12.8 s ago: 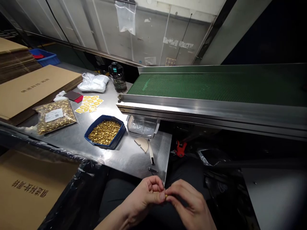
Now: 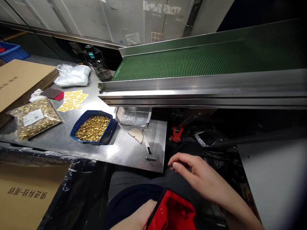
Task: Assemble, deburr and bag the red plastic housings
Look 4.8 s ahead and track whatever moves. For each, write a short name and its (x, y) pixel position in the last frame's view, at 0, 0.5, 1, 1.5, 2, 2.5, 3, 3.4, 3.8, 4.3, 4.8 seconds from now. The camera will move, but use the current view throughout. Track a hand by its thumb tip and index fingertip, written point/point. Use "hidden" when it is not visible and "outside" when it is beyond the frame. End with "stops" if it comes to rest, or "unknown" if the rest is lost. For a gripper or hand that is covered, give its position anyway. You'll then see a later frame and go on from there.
red plastic housing: (172, 213) (149, 174) (122, 164) (121, 173) (122, 178) (123, 178) (122, 178) (121, 179) stops
small metal nail clipper: (151, 159) (149, 158) (147, 158) (154, 166) (149, 179) (150, 179) (149, 179) (149, 181) (154, 176) (144, 180) (146, 179)
left hand: (163, 215)/(173, 209) (135, 187)/(142, 157) (103, 159)/(122, 151) (102, 160)/(125, 152) (99, 163)/(132, 152) (100, 163)/(130, 152) (98, 164)/(128, 154) (98, 163)/(128, 154) (103, 163)/(126, 155) (102, 163)/(127, 155) (101, 165)/(125, 154)
right hand: (175, 167)/(171, 170) (159, 168)/(154, 164) (148, 163)/(150, 157) (154, 171)/(153, 165) (156, 188)/(151, 177) (158, 189)/(151, 179) (158, 189)/(150, 178) (157, 191)/(148, 181) (158, 181)/(156, 173) (148, 187)/(144, 179) (149, 184)/(144, 180)

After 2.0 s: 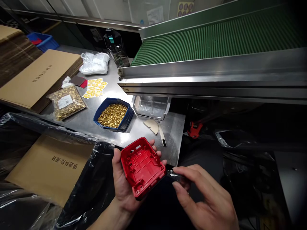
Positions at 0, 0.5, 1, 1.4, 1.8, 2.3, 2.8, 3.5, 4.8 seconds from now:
red plastic housing: (142, 167) (143, 167) (142, 167) (142, 168) (139, 166) (139, 167) (139, 167) (138, 160) (148, 187)
small metal nail clipper: (176, 175) (176, 175) (174, 175) (174, 177) (180, 172) (168, 175) (170, 174) (159, 155) (158, 138)
left hand: (120, 149)/(152, 142) (121, 149)/(150, 143) (119, 149)/(149, 144) (119, 149)/(148, 144) (123, 149)/(145, 144) (123, 150)/(147, 145) (122, 151)/(145, 144) (118, 150)/(138, 142) (133, 181)/(160, 180)
right hand: (178, 184)/(174, 172) (181, 185)/(174, 174) (180, 186)/(173, 173) (179, 187)/(170, 175) (181, 177)/(178, 168) (169, 181)/(165, 172) (170, 179)/(165, 173) (159, 155)/(157, 151) (157, 141)/(160, 140)

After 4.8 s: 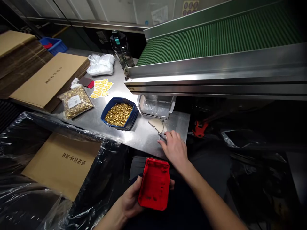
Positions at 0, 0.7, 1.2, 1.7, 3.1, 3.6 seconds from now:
red plastic housing: (155, 183) (157, 197) (161, 210) (161, 217) (160, 217) (160, 220)
small metal nail clipper: (163, 137) (164, 150) (160, 190) (159, 190) (173, 195) (161, 194)
left hand: (140, 177)/(166, 177) (144, 200)/(165, 167) (151, 223)/(169, 178) (153, 227)/(176, 189) (153, 222)/(178, 198) outside/(172, 220)
right hand: (162, 140)/(165, 138) (166, 154)/(165, 150) (171, 201)/(162, 188) (174, 203)/(162, 188) (180, 205)/(170, 192) (173, 203)/(162, 188)

